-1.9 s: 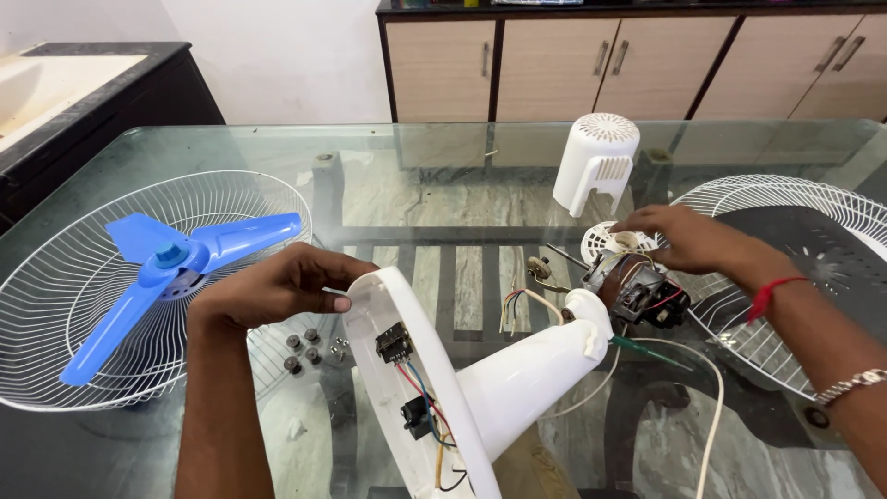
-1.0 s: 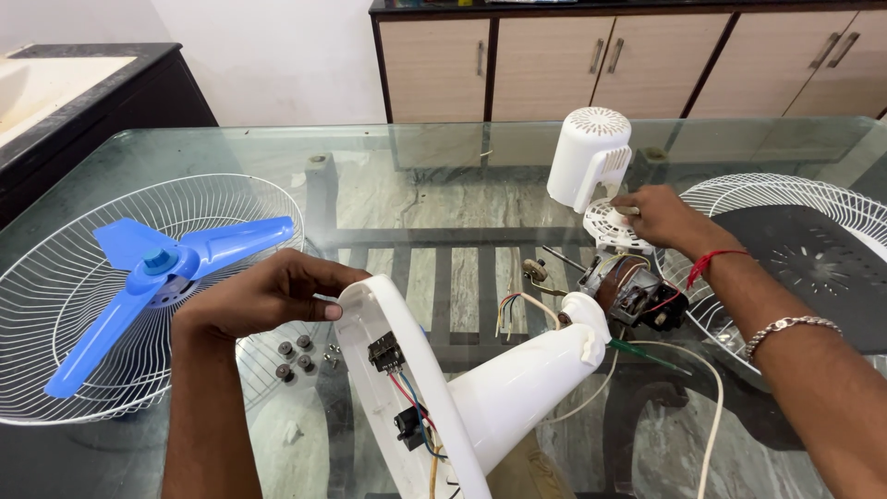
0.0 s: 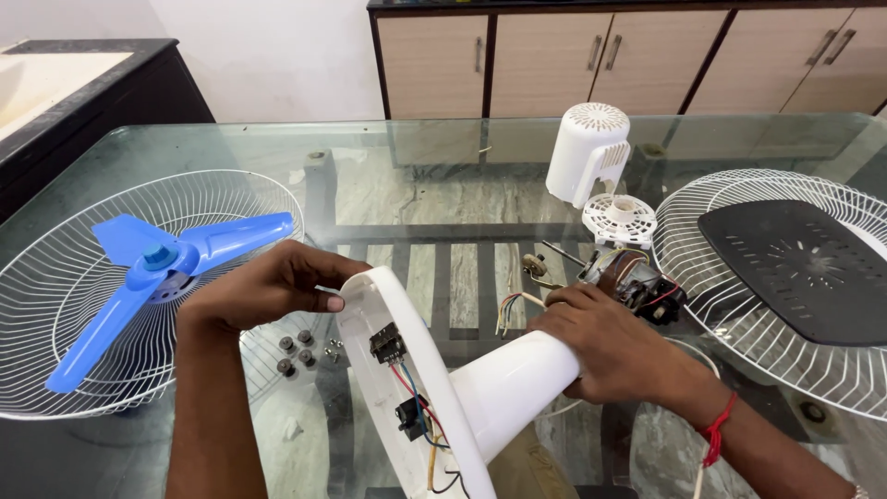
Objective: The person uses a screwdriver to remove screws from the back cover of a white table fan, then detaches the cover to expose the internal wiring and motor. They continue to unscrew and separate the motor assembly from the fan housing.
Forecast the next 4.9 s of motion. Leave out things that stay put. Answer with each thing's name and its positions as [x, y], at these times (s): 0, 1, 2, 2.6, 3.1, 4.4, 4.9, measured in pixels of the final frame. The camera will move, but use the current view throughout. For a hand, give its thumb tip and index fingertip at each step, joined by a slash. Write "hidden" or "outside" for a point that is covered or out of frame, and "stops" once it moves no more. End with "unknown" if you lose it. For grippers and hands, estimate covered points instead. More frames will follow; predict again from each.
white fan base with neck: [457, 385] [465, 376] [447, 339] [448, 343] [439, 337] [402, 357] [399, 354]
fan motor with wires: [638, 287] [638, 287] [638, 287] [638, 287] [676, 328] [659, 372] [659, 372]
left hand: [339, 307]/[374, 273] [386, 274]/[402, 259] [398, 264]/[411, 245] [347, 179]/[341, 146] [570, 413]/[547, 336] [497, 427]/[499, 368] [498, 426]/[495, 366]
right hand: [565, 377]/[531, 333] [591, 387]/[570, 354] [586, 368]/[571, 348] [552, 386]/[537, 302] [669, 309]/[693, 249] [698, 300]/[712, 267] [672, 302]/[654, 279]

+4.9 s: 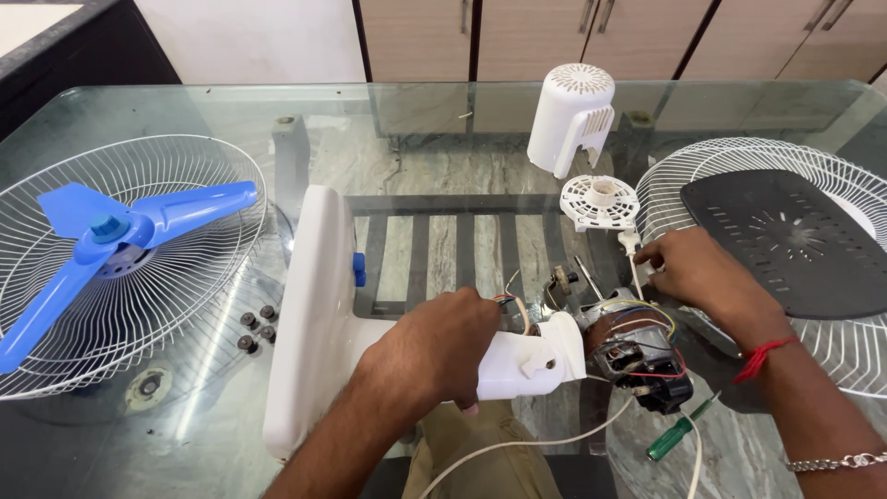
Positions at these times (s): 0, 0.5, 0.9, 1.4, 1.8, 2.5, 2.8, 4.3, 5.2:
white fan base with neck: [360, 340] [361, 339] [362, 340] [363, 340] [362, 343] [351, 327] [355, 330] [376, 283] [368, 297]
green screwdriver: [678, 431] [678, 431] [678, 431] [672, 421] [668, 413] [570, 301] [576, 304] [568, 368] [579, 366]
left hand: [467, 415]/[466, 351] [472, 417]/[473, 347] [472, 418]/[475, 344] [471, 418]/[475, 348] [472, 418]/[476, 344] [458, 396]/[472, 331] [491, 414]/[514, 348] [498, 417]/[518, 355] [494, 420]/[495, 368]
right hand: [655, 279]/[637, 255] [697, 310]/[695, 295] [687, 427]/[676, 418] [677, 459]/[654, 440] [650, 442]/[630, 413] [574, 297]/[570, 269] [582, 297]/[578, 264] [574, 388]/[569, 357] [571, 398]/[565, 371]

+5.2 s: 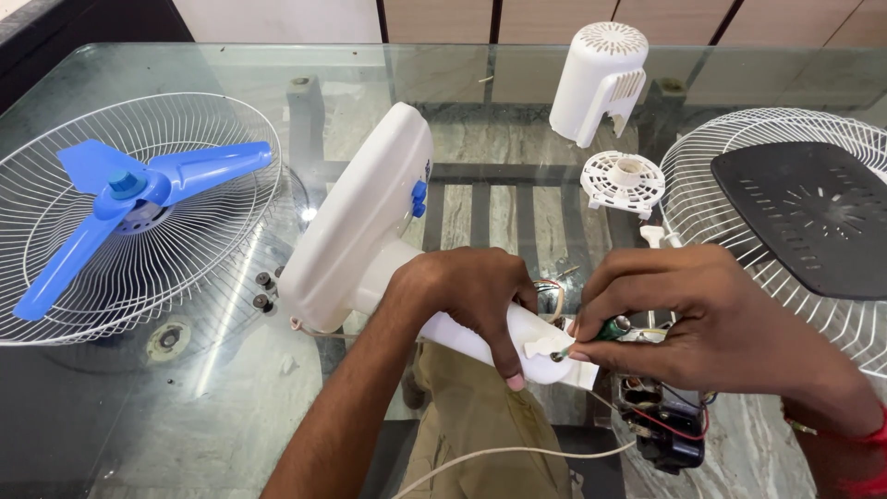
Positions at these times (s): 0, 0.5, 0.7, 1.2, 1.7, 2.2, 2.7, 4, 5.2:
green screwdriver: [599, 334] [605, 346] [601, 351] [605, 352] [614, 311] [598, 323] [596, 336] [634, 322] [617, 346]
left hand: [507, 385]/[510, 337] [506, 387]/[509, 338] [506, 387]/[510, 338] [508, 385]/[521, 332] [523, 368]/[528, 338] [522, 359]/[522, 330] [522, 368]/[521, 333] stops
right hand: [589, 365]/[585, 337] [592, 377]/[599, 357] [589, 383]/[589, 362] [596, 385]/[592, 361] [582, 342]/[551, 312] [569, 365]/[544, 339] [601, 352]/[537, 341] [613, 337]/[635, 282] [609, 369]/[662, 327]

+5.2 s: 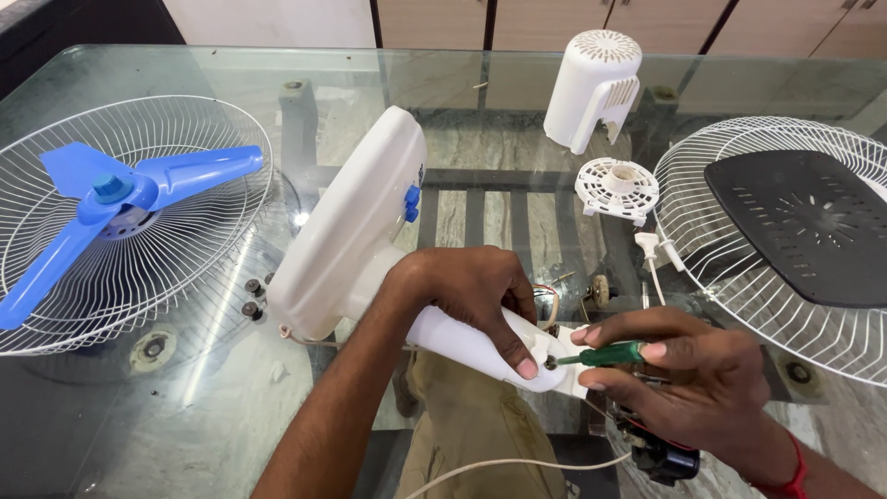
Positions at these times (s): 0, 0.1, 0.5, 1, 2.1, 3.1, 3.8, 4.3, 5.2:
green screwdriver: [610, 355] [610, 350] [571, 361] [567, 366] [584, 366] [582, 375] [573, 369] [559, 367] [558, 354]
left hand: [521, 379]/[519, 336] [521, 379]/[518, 339] [521, 377]/[518, 337] [492, 401]/[488, 359] [490, 399]/[495, 358] [501, 379]/[520, 332] [488, 386]/[522, 330] [488, 386]/[516, 337] [491, 383]/[513, 337]
right hand: [602, 378]/[654, 335] [603, 372]/[647, 339] [622, 345]/[641, 348] [619, 355]/[628, 389] [643, 315]/[656, 373] [580, 402]/[591, 366] [568, 403]/[615, 363] [565, 404]/[607, 382] [573, 376]/[562, 344]

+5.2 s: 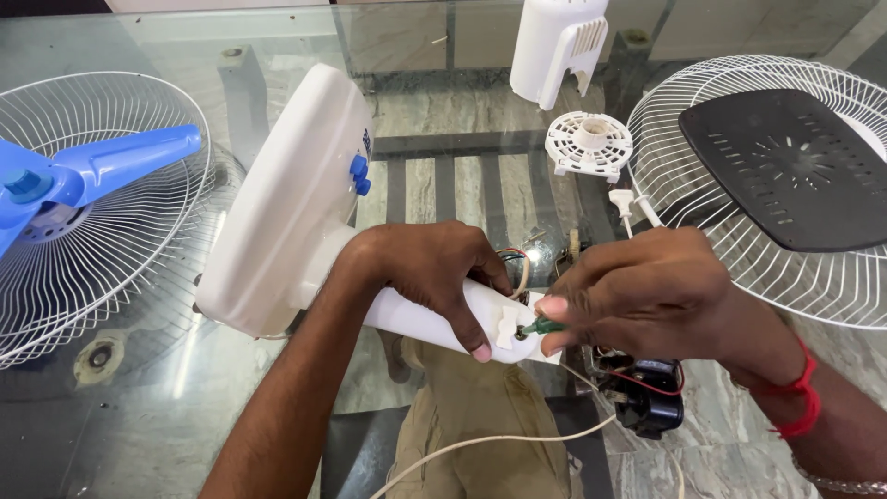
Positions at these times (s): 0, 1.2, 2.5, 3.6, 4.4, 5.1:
right hand: [562, 348]/[548, 315] [557, 350]/[547, 318] [555, 352]/[547, 325] [567, 335]/[542, 325] [543, 363]/[518, 331] [613, 336]/[529, 327]

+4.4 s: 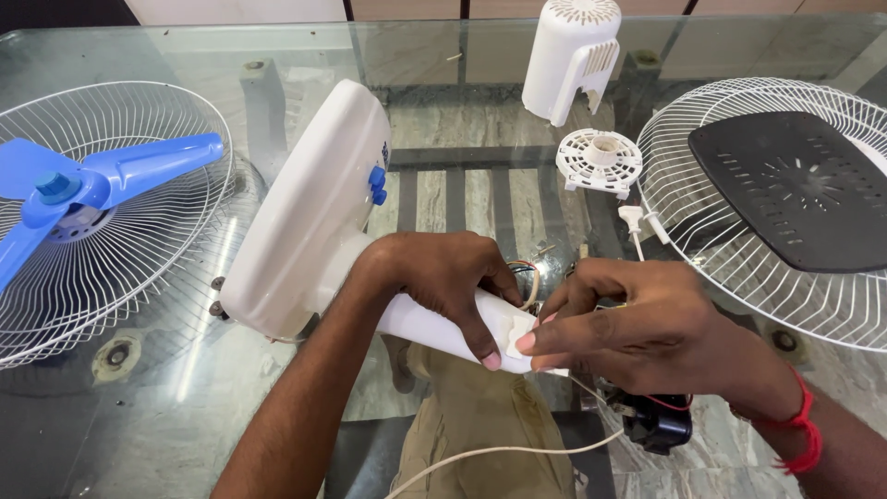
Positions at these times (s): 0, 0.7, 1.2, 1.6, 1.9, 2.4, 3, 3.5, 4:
green screwdriver: hidden hidden [546, 346] [563, 345] [557, 345] [546, 345] hidden hidden [566, 343]
right hand: [552, 378]/[527, 345] [621, 352]/[538, 342] [555, 380]/[522, 336] [575, 360]/[534, 332] [611, 354]/[540, 341] [547, 383]/[519, 326] [604, 365]/[535, 341] [561, 383]/[527, 344] [561, 366]/[541, 307]

